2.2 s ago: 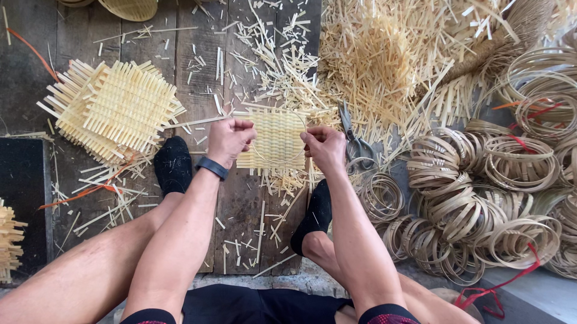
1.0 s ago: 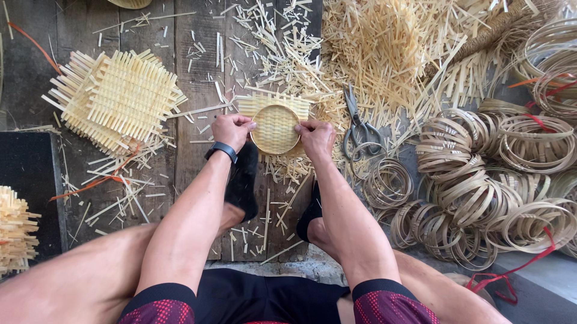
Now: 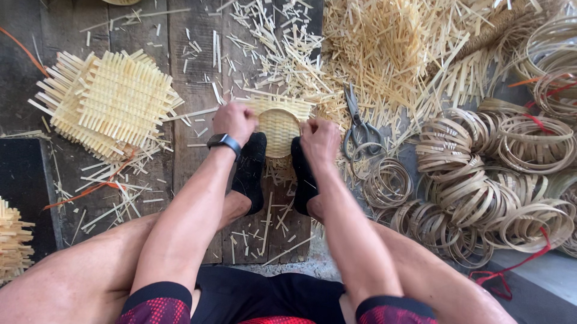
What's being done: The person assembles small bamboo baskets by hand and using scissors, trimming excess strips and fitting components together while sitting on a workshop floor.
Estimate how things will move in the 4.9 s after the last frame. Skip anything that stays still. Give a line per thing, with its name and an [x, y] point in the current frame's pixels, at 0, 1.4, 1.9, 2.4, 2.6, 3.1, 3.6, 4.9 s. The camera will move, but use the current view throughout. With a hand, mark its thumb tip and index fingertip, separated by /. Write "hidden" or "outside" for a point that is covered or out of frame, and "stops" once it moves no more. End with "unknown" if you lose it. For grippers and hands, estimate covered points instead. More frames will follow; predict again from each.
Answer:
woven bamboo mat shaped into a small basket: [277, 126] [287, 111] [288, 127] [290, 122] [289, 122] [290, 123] [289, 117] [296, 127]
thin bamboo rim ring: [277, 133] [284, 114] hidden hidden hidden hidden hidden hidden
round wooden mold with block handle: hidden [300, 133] [291, 131] [293, 125] [293, 124] [295, 124] [293, 118] [304, 121]
large metal scissors: [359, 127] [359, 127] [359, 127] [360, 125] [361, 122] [355, 129] [350, 157] [332, 136]
left hand: [257, 119]/[254, 116] [285, 114]/[283, 97] [286, 154]/[289, 129] [290, 141]/[292, 118] [288, 141]/[291, 118] [289, 139]/[292, 117] [293, 131]/[284, 111] [292, 139]/[295, 119]
right hand: [298, 127]/[303, 137] [401, 103]/[416, 100] [356, 171]/[354, 159] [351, 152]/[354, 148] [358, 146]/[373, 130] [361, 159]/[370, 140] [342, 168]/[358, 174] [349, 143]/[356, 141]

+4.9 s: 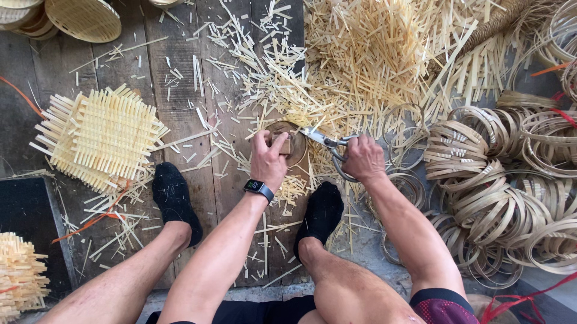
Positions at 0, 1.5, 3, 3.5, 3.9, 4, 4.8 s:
woven bamboo mat shaped into a small basket: [287, 140] [280, 148] [279, 149] hidden hidden hidden hidden
thin bamboo rim ring: hidden hidden hidden [280, 143] [293, 160] [293, 159] [293, 148]
round wooden mold with block handle: [284, 144] [280, 150] [270, 150] [283, 163] stops
large metal scissors: [330, 144] [324, 142] [317, 141] [351, 124] stops
left hand: [284, 153]/[284, 133] [294, 158]/[288, 136] [270, 161]/[285, 144] [260, 142]/[251, 129] [281, 151]/[276, 145] [280, 153]/[275, 149] [275, 164]/[276, 155]
right hand: [349, 150]/[357, 146] [335, 156]/[349, 142] [336, 144]/[343, 140] [347, 144]/[362, 130] [308, 148]/[311, 148] [307, 149]/[311, 151] [308, 155]/[311, 159]

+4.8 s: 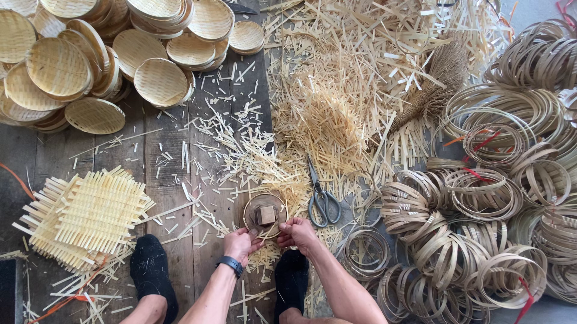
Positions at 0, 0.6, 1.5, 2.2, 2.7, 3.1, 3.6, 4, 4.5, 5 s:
round wooden mold with block handle: [265, 214] [266, 223] [260, 228] [238, 223] [227, 224] [227, 226] [234, 225] [234, 225] [234, 225] hidden
square woven bamboo mat: [102, 211] [102, 211] [102, 211] [102, 211] [88, 204] [89, 205] [67, 150] [245, 201] [145, 169] [141, 208]
square woven bamboo mat: hidden hidden hidden hidden hidden hidden hidden [244, 206] [247, 201] [249, 216]
left hand: [250, 236]/[251, 228] [259, 217]/[257, 206] [188, 185]/[191, 193] [244, 215]/[242, 211] [131, 223]/[114, 214] [119, 231]/[105, 224] [92, 184]/[93, 180] [221, 243]/[235, 236] [92, 202]/[89, 200] [226, 215]/[214, 209]
right hand: [280, 224]/[283, 227] [266, 222]/[280, 219] [291, 215]/[287, 216] [270, 207]/[264, 214] [262, 215]/[260, 213] [263, 217]/[262, 216] [275, 202]/[276, 202] [284, 201]/[278, 206] [291, 205]/[286, 211] [283, 218]/[288, 212]

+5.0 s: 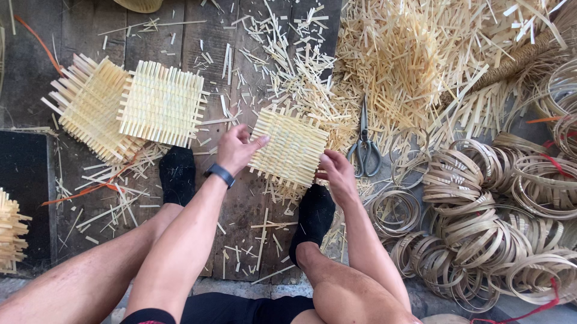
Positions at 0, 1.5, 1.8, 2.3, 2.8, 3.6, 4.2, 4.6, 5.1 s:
square woven bamboo mat: [288, 148] [312, 165] stops
thin bamboo rim ring: hidden [432, 148] [395, 158] [367, 224] [345, 223] [311, 161] [306, 167] [301, 151] [294, 148]
left hand: [262, 139]/[250, 130] [353, 223]/[354, 172] [323, 160]/[340, 136] [344, 172]/[355, 162] [315, 124]/[318, 176] [286, 113]/[289, 130] [295, 126]/[280, 141] [278, 128]/[278, 128] [272, 141]/[270, 136]
right hand: [322, 158]/[327, 154] [401, 152]/[402, 153] [443, 197]/[424, 190] [369, 199]/[369, 183] [332, 182]/[338, 173] [362, 130]/[335, 141] [331, 132]/[342, 152] [329, 145]/[331, 143] [320, 152]/[323, 146]

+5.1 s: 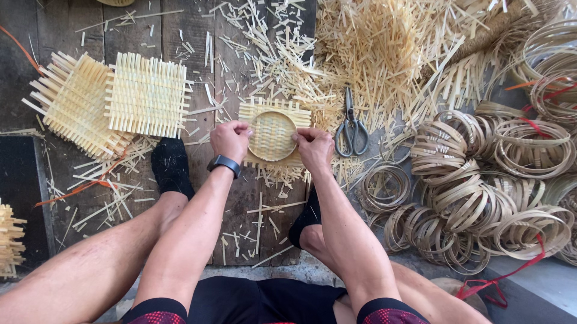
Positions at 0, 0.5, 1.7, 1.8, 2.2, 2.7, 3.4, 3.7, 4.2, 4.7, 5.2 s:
round wooden mold with block handle: hidden hidden hidden hidden hidden hidden hidden [298, 144] [308, 141] [296, 125] [305, 132]
large metal scissors: [350, 126] [350, 126] [350, 126] [350, 126] [350, 126] [350, 126] [350, 126] [350, 126] [358, 137] [345, 155] [345, 142]
square woven bamboo mat: [274, 132] [275, 134] [286, 139] [287, 136] [295, 138] [291, 139] [297, 140] [318, 143] [332, 128] [318, 111] [326, 114]
thin bamboo rim ring: [272, 136] [272, 137] [281, 145] [280, 142] [286, 143] [283, 143] [286, 136] [297, 140] hidden hidden hidden
left hand: [250, 131]/[247, 126] [251, 134]/[248, 129] [261, 134]/[256, 131] [270, 125]/[267, 120] [290, 121]/[290, 118] [290, 117]/[285, 121] [279, 114]/[278, 111] [299, 159]/[299, 151] [299, 155]/[316, 133] [306, 141]/[294, 112] [310, 143]/[298, 122]
right hand: [297, 137]/[300, 132] [296, 135]/[299, 131] [303, 138]/[306, 139] [294, 143]/[292, 156] [280, 160]/[275, 172] [304, 126]/[305, 130] [421, 116]/[429, 120] [378, 150]/[379, 148] [355, 161]/[358, 154] [333, 166]/[351, 161] [347, 154]/[363, 148]

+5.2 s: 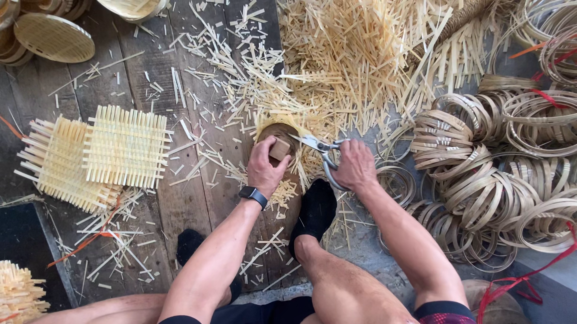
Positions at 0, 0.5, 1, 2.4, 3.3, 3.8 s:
round wooden mold with block handle: [279, 147] [279, 147] [275, 148] [271, 149] [272, 151] [268, 152]
large metal scissors: [324, 149] [323, 144] [326, 146] [309, 142] [350, 156] [378, 124]
left hand: [286, 157]/[269, 138] [275, 160]/[282, 139] [274, 158]/[270, 134] [283, 161]/[284, 140] [272, 162]/[273, 142] [266, 171]/[279, 149]
right hand: [330, 160]/[347, 151] [338, 151]/[348, 144] [335, 154]/[351, 145] [325, 154]/[340, 142] [349, 170]/[364, 170] [363, 130]/[374, 131]

